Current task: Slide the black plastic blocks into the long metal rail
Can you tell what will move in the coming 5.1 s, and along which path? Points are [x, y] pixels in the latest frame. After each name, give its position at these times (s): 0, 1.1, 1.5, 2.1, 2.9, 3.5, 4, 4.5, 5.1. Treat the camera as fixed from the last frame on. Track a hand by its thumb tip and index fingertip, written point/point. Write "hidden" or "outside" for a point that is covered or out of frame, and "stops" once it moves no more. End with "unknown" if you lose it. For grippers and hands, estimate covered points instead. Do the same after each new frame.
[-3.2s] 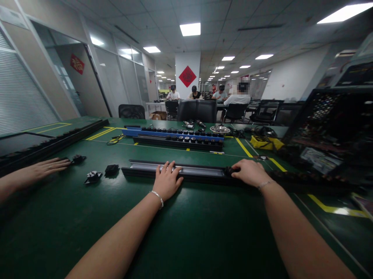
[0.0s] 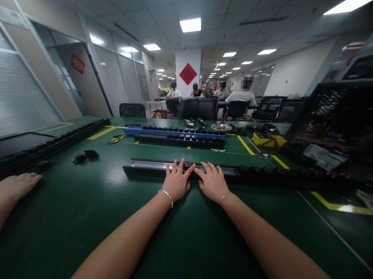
black plastic block: [188, 165] [175, 165] [170, 165] [164, 164] [159, 164] [153, 163] [144, 163] [139, 161] [133, 159]
left hand: [189, 182]/[194, 165] [180, 177]/[181, 166] [181, 180]/[175, 164] [178, 176]/[168, 163] [169, 174]/[164, 163] [164, 173]/[158, 162] [154, 172]/[149, 161] unknown

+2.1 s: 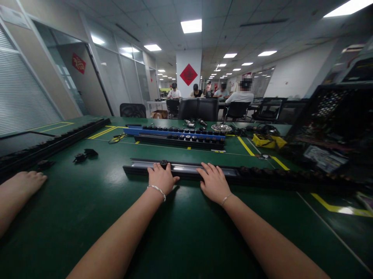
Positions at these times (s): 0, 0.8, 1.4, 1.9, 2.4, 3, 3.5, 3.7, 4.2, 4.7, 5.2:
black plastic block: [164, 164] [159, 164] [153, 163] [144, 163] [139, 161] [133, 159] [119, 164] [113, 166] [97, 170] stops
left hand: [178, 177]/[168, 164] [169, 174]/[164, 164] [164, 173]/[158, 163] [154, 172]/[149, 161] unknown
right hand: [202, 181]/[197, 170] [202, 178]/[197, 170] [202, 178]/[198, 171] [203, 178]/[198, 171] [203, 178]/[198, 171] [204, 177]/[200, 172] [202, 176]/[201, 173] [202, 175]/[201, 173] [202, 177]/[201, 172] [201, 177]/[201, 172] [223, 165]/[223, 161]

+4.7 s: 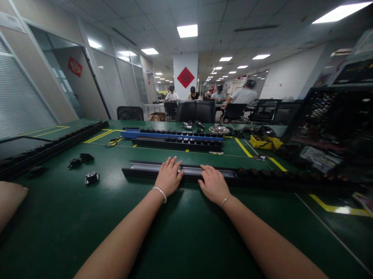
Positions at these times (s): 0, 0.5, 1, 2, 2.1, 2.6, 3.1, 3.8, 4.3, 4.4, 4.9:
black plastic block: [241, 172] [242, 171] [242, 171] [237, 171] [236, 171] [232, 171] [220, 170] [204, 170] [199, 169] [198, 168] [191, 168]
left hand: [181, 171]/[180, 162] [184, 172]/[182, 164] [185, 170]/[183, 165] [185, 170]/[183, 165] [185, 170]/[182, 165] [185, 170]/[183, 165] [185, 170]/[183, 165] [185, 170]/[182, 165] [192, 178]/[193, 173] [195, 183]/[198, 174] [194, 183]/[198, 171]
right hand: [200, 180]/[200, 175] [222, 167]/[221, 164] [246, 173]/[241, 171] [238, 174]/[234, 169] [237, 174]/[233, 169] [233, 173]/[230, 167] [222, 173]/[220, 167] [210, 177]/[207, 169] [209, 180]/[202, 167] [209, 180]/[202, 167] [205, 185]/[196, 167]

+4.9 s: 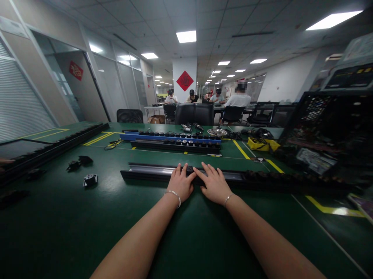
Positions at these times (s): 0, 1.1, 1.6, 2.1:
black plastic block: [189, 170] [175, 168] [170, 168] [160, 168]
left hand: [192, 185]/[196, 173] [182, 174]/[182, 170] [176, 172]/[176, 170] [165, 172]/[167, 169]
right hand: [203, 187]/[194, 169] [202, 185]/[197, 173] [201, 180]/[204, 181] [201, 180]/[205, 181]

